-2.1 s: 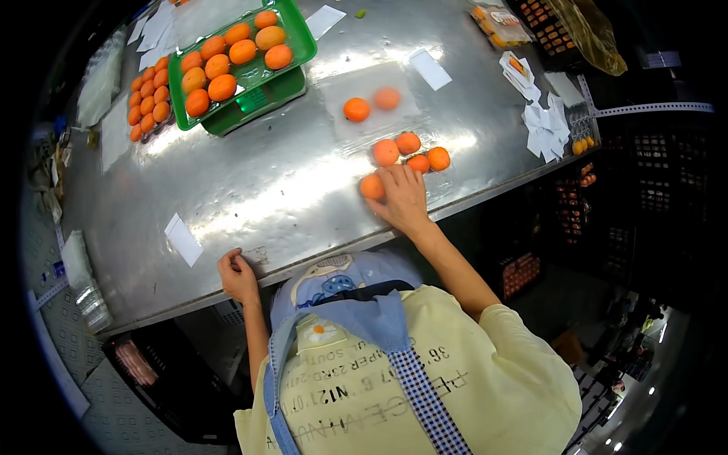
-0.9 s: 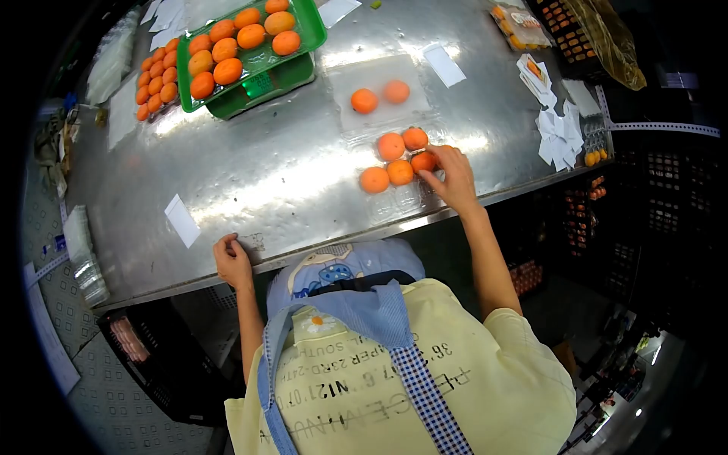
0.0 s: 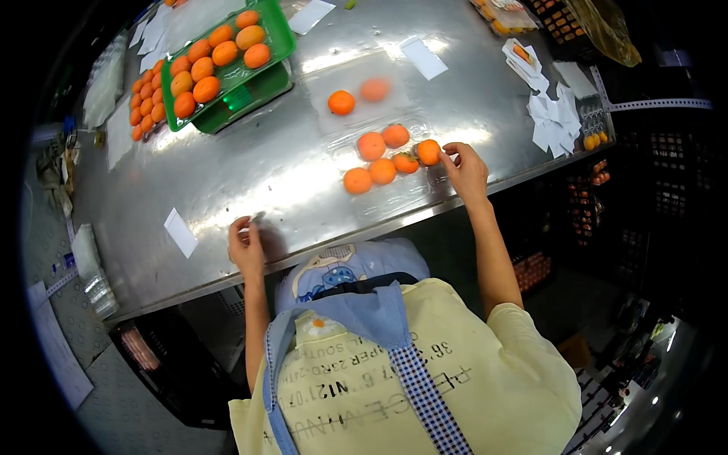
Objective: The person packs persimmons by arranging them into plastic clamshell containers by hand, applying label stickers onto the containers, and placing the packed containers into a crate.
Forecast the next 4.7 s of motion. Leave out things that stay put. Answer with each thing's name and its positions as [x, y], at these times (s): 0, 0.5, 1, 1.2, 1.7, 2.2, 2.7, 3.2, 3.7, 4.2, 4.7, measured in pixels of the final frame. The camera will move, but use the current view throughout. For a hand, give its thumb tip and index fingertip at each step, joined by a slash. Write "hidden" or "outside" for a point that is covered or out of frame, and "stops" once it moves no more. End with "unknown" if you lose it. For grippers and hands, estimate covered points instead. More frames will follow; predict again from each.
clear plastic clamshell of persimmons: hidden hidden hidden hidden [625, 183] [612, 177] [608, 184] [644, 210] [447, 245] [333, 245] [306, 217]
white foam sheet: hidden hidden hidden hidden hidden hidden hidden [635, 205] [447, 245] [332, 248] [305, 220]
left hand: [251, 225]/[247, 218] [366, 205]/[356, 189] [412, 179]/[401, 163] [413, 179]/[401, 162] [516, 179]/[516, 163] [508, 177]/[504, 162] [511, 176]/[507, 163] [542, 198]/[533, 179] [362, 261]/[373, 228] [311, 255]/[287, 243] [281, 211]/[262, 203]
right hand: [444, 154]/[448, 149] [459, 171]/[456, 164] [492, 166]/[503, 158] [496, 168]/[508, 160] [592, 193]/[598, 189] [598, 181]/[598, 173] [608, 192]/[611, 185] [651, 224]/[657, 217] [485, 192]/[464, 177] [365, 181]/[350, 184] [362, 173]/[355, 166]

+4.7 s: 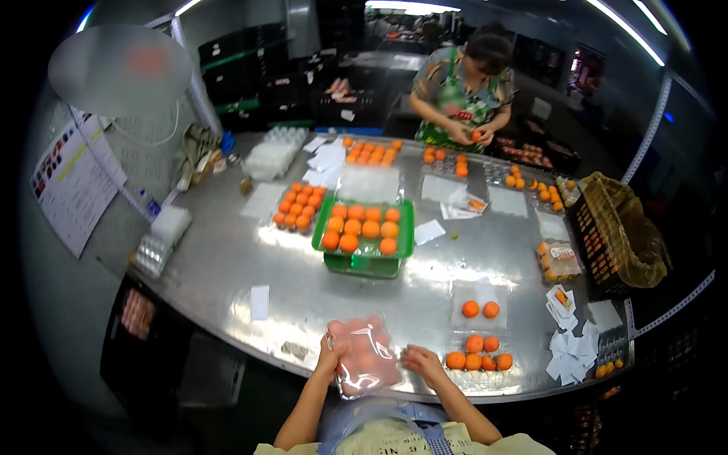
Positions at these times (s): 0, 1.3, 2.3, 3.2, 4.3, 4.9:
clear plastic clamshell of persimmons: [364, 355] [370, 340] [364, 345] [364, 339] [367, 335] [371, 338]
white foam sheet: [364, 355] [368, 337] [358, 343] [364, 342] [374, 290] [384, 299]
left hand: [346, 345]/[335, 333] [319, 359]/[325, 351] [331, 362]/[330, 346] [348, 290]/[351, 285] [348, 285]/[353, 285] [353, 291]/[352, 293]
right hand: [410, 353]/[407, 347] [336, 362]/[328, 347] [353, 307]/[347, 299] [374, 334]/[373, 324] [389, 276]/[390, 274] [420, 348]/[428, 342]

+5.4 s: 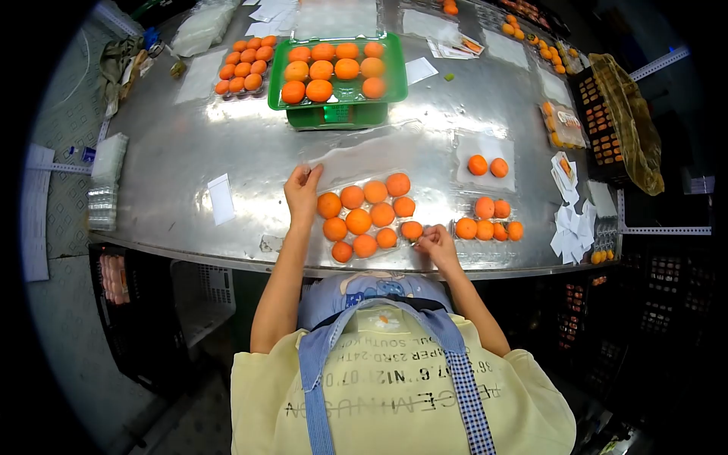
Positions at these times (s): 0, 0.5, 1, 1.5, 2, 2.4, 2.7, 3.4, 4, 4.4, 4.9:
clear plastic clamshell of persimmons: [366, 212] [371, 207] [379, 207] stops
white foam sheet: [358, 156] [322, 170] [313, 181] [315, 176] stops
orange persimmon: [411, 231] [419, 189] [422, 184] [421, 183] [410, 205] [390, 216] [394, 219] [655, 140] hidden hidden hidden
orange persimmon: [404, 207] [397, 179] [400, 175] [400, 175] [400, 175] [400, 175] [400, 175] [400, 175] [397, 175] [399, 176] [404, 174]
left hand: [320, 168]/[316, 174] [302, 208]/[303, 209] [296, 223]/[289, 223] [282, 225]/[269, 215] [380, 206]/[393, 196] [385, 234]/[382, 197] [388, 237]/[383, 201] [384, 244]/[379, 228] [366, 242]/[366, 228] [359, 220]/[359, 208] [363, 217]/[364, 207]
right hand: [419, 238]/[423, 235] [432, 188]/[432, 179] [439, 184]/[442, 175] [420, 187]/[425, 175] [413, 222]/[414, 182] [407, 233]/[403, 193] [395, 236]/[391, 197] [635, 131]/[630, 123] [410, 178]/[400, 165] [407, 178]/[398, 167] [411, 179]/[401, 157]

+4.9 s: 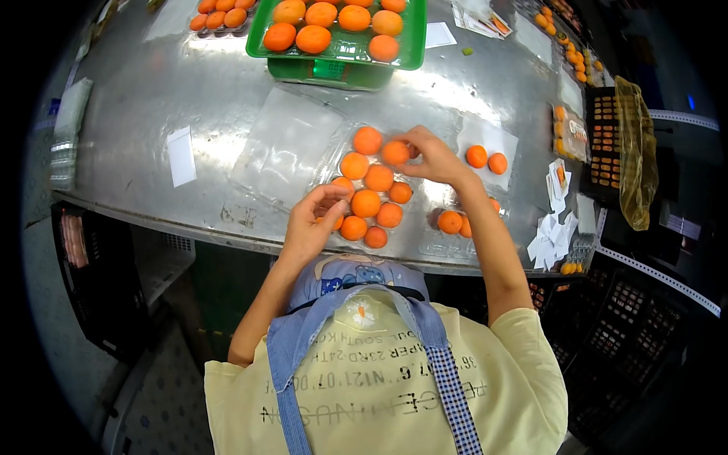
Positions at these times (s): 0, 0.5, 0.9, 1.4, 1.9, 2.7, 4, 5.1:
orange persimmon: [396, 152] [384, 195] [378, 204] [378, 204] [351, 204] [342, 191] [328, 206] [348, 172]
left hand: [344, 206]/[346, 192] [367, 192]/[381, 187] [377, 223]/[370, 184] [377, 238]/[368, 188] [327, 189]/[368, 186] [317, 181]/[349, 170] [309, 181]/[345, 208] [264, 195]/[300, 206]
right hand: [404, 163]/[398, 135] [387, 220]/[381, 179] [389, 222]/[386, 179] [379, 227]/[382, 186] [376, 227]/[387, 183] [381, 208]/[375, 191] [368, 215]/[367, 198] [367, 170]/[338, 171]

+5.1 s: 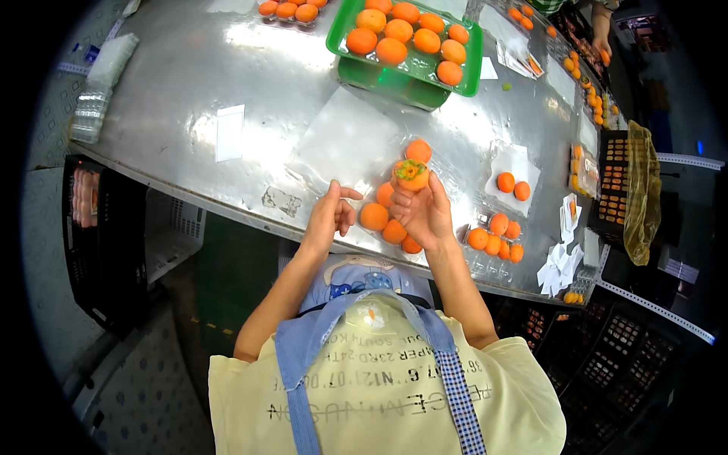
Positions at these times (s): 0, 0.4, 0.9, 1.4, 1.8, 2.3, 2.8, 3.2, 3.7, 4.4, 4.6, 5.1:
clear plastic clamshell of persimmons: [411, 38] [411, 38] [411, 38] [411, 38] [411, 38] [409, 59] [412, 43] [408, 43] [412, 50] stops
orange persimmon: [411, 175] [436, 74] [420, 59] stops
left hand: [332, 181]/[359, 199] [327, 136]/[351, 157] [336, 126]/[348, 139] [342, 135]/[348, 140] [349, 135]/[354, 141] [343, 129]/[347, 134] [309, 83]/[320, 90] [347, 15]/[340, 18] outside [247, 113]/[252, 111] [249, 119]/[254, 116] [265, 109]/[269, 107]
right hand: [433, 174]/[405, 171] [430, 82]/[450, 62] [415, 65]/[432, 49] [422, 70]/[436, 58] [421, 65]/[435, 50] [476, 4]/[488, 11] outside [465, 51]/[469, 46] [483, 43]/[484, 36] [502, 31]/[513, 18] [494, 31]/[506, 22] [491, 21]/[495, 28]

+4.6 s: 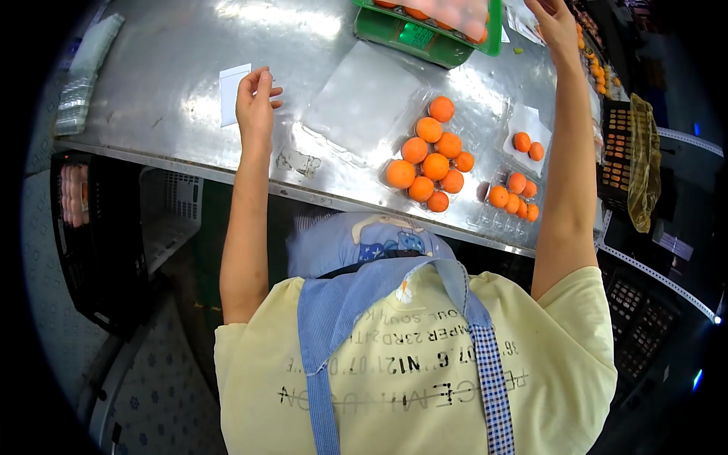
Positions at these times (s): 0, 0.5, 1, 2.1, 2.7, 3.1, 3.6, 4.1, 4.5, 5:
clear plastic clamshell of persimmons: [441, 14] [441, 14] [441, 14] [391, 10] [236, 87] [235, 78] [227, 77] [232, 77] stops
orange persimmon: [449, 17] [449, 17] [449, 17] [423, 40] [250, 105] [246, 96] [238, 96] [245, 98] stops
left hand: [266, 70]/[269, 69] [283, 61]/[285, 60] outside [343, 6]/outside [192, 101]/[190, 91] [194, 123]/[182, 128] [209, 117]/[215, 119] [211, 116]/[215, 119] [212, 114]/[217, 120] [213, 126]/[222, 133]
right hand: outside outside outside [466, 17]/[468, 11] [269, 72]/[294, 54] [267, 72]/[291, 60] [261, 80]/[275, 60] [251, 102]/[250, 113] [259, 103]/[260, 108] [259, 107]/[258, 115]

